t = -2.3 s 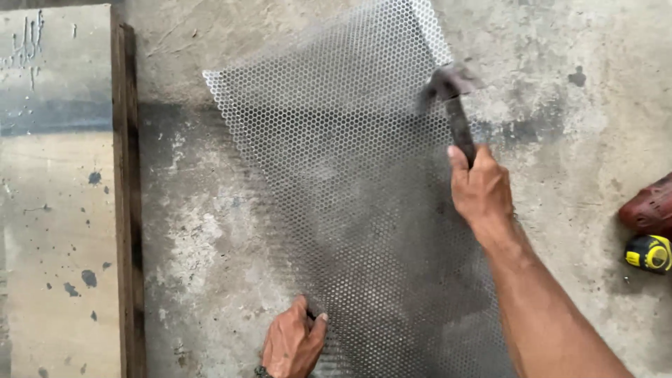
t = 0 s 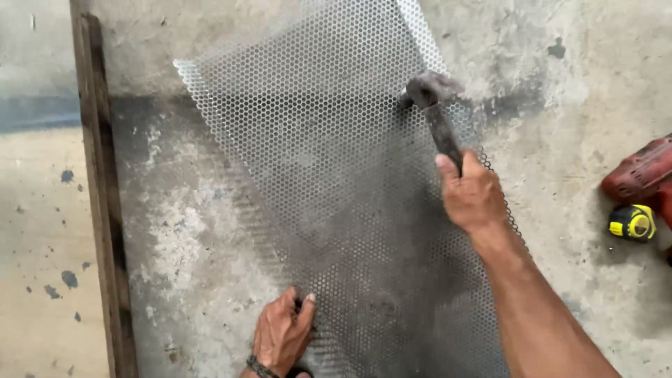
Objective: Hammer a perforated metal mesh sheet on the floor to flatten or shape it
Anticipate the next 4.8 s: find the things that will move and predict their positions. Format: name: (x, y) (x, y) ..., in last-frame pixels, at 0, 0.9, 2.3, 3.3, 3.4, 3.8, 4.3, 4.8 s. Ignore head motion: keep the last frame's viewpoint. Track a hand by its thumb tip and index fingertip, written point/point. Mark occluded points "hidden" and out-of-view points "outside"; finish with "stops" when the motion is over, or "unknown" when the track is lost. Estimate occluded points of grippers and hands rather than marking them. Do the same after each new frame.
claw hammer with black handle: (439, 126) (471, 197) (530, 316) (504, 288) (493, 275) (488, 237) (461, 197) (432, 147)
right hand: (448, 158)/(453, 179) (469, 233)/(475, 238) (526, 346)/(528, 327) (499, 315)/(503, 311) (494, 306)/(500, 294) (480, 270)/(484, 263) (455, 232)/(465, 239) (430, 184)/(443, 193)

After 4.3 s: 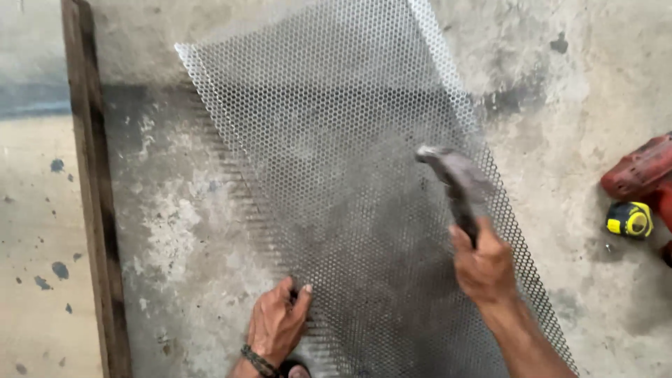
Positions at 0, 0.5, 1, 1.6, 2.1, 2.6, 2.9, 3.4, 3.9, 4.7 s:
claw hammer with black handle: (459, 195) (431, 144) (423, 137) (437, 189) (452, 228) (474, 268) (494, 295) (498, 328) (507, 298) (470, 268)
right hand: (453, 230)/(462, 237) (429, 181)/(442, 190) (421, 171)/(431, 185) (440, 223)/(451, 231) (457, 263)/(465, 268) (478, 301)/(484, 304) (498, 328)/(507, 317) (507, 364)/(516, 342) (509, 339)/(512, 342) (477, 307)/(483, 304)

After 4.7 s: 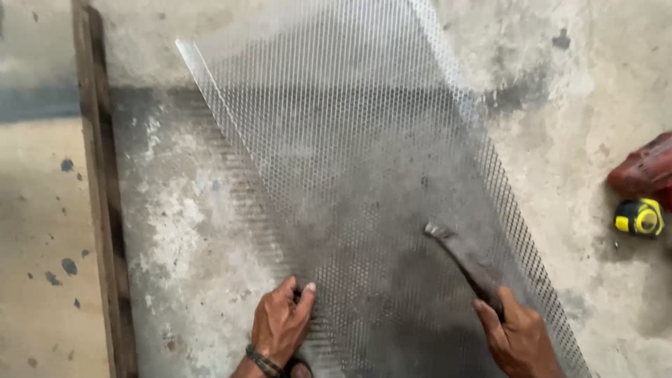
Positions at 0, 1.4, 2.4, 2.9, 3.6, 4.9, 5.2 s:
claw hammer with black handle: (472, 269) (395, 132) (397, 166) (417, 208) (463, 274) outside (483, 329)
left hand: (309, 293)/(298, 305) (311, 293)/(295, 311) (311, 297)/(297, 313) (311, 295)/(298, 312) (314, 296)/(297, 286) stops
right hand: (481, 308)/(486, 305) (400, 162)/(416, 176) (404, 196)/(420, 207) (426, 242)/(441, 252) (461, 307)/(468, 304) outside (495, 355)/(506, 349)

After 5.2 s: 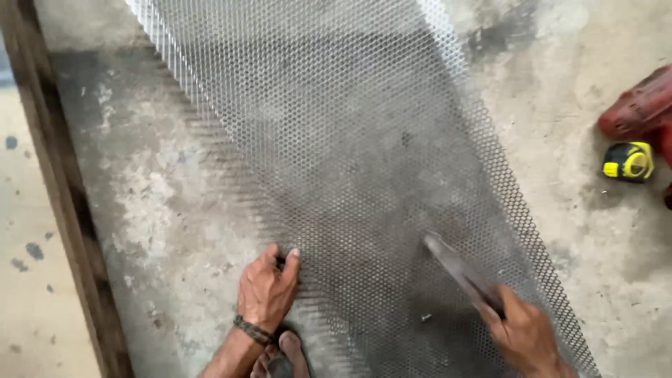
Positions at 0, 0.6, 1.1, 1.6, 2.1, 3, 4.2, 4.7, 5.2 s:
claw hammer with black handle: (469, 281) (614, 244) outside (651, 279) (468, 214) outside outside outside outside
perforated metal mesh sheet: (357, 155) (378, 169) (378, 169) (378, 169) (387, 163) (364, 159) (365, 165) (360, 164) (355, 166)
left hand: (292, 254)/(279, 258) (430, 320)/(428, 319) (476, 330)/(468, 329) (498, 286)/(522, 257) (317, 264)/(309, 261) (301, 238)/(297, 244) (304, 241)/(289, 238) (297, 238)/(285, 239) (295, 243)/(286, 252)
right hand: (481, 305)/(491, 299) (603, 280)/(588, 282) outside (632, 325)/(621, 312) (467, 262)/(471, 241) (355, 1)/(369, 8) outside/(383, 11) (381, 11)/(400, 24) (407, 49)/(417, 74)

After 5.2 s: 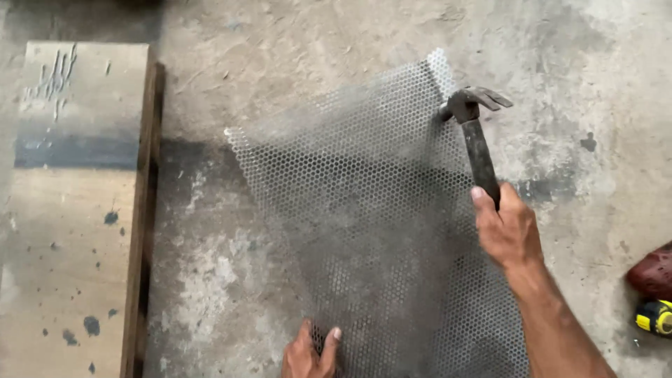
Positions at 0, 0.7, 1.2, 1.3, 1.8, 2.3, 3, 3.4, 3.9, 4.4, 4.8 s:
claw hammer with black handle: (476, 145) (488, 185) (503, 224) (520, 234) (506, 193) (468, 117) (437, 91) (409, 98) (422, 120) (451, 105) (424, 153)
left hand: (333, 335)/(321, 343) (330, 339)/(324, 332) (325, 329)/(315, 322) (324, 326)/(311, 337) (325, 324)/(310, 329) (326, 326)/(323, 336) (328, 330)/(319, 342) (327, 332)/(325, 342) (328, 333)/(326, 338) (326, 335)/(319, 349) (327, 333)/(323, 338)
right hand: (480, 190)/(483, 209) (490, 237)/(496, 236) (504, 273)/(505, 276) (513, 284)/(514, 287) (495, 239)/(499, 239) (464, 167)/(467, 177) (435, 138)/(443, 152) (417, 139)/(429, 157) (430, 163)/(444, 181) (453, 148)/(459, 165) (436, 197)/(446, 209)

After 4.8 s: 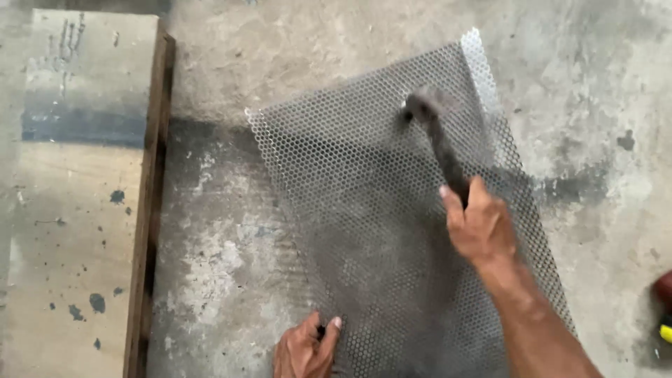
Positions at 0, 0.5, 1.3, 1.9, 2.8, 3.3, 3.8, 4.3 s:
claw hammer with black handle: (440, 145) (471, 121) (482, 135) (461, 169) (484, 128) (496, 160) (471, 188) (521, 173)
right hand: (451, 192)/(461, 205) (474, 169)/(481, 180) (479, 185)/(483, 197) (465, 212)/(475, 220) (484, 178)/(494, 202) (493, 209)/(497, 229) (474, 237)/(484, 243) (511, 223)/(511, 234)

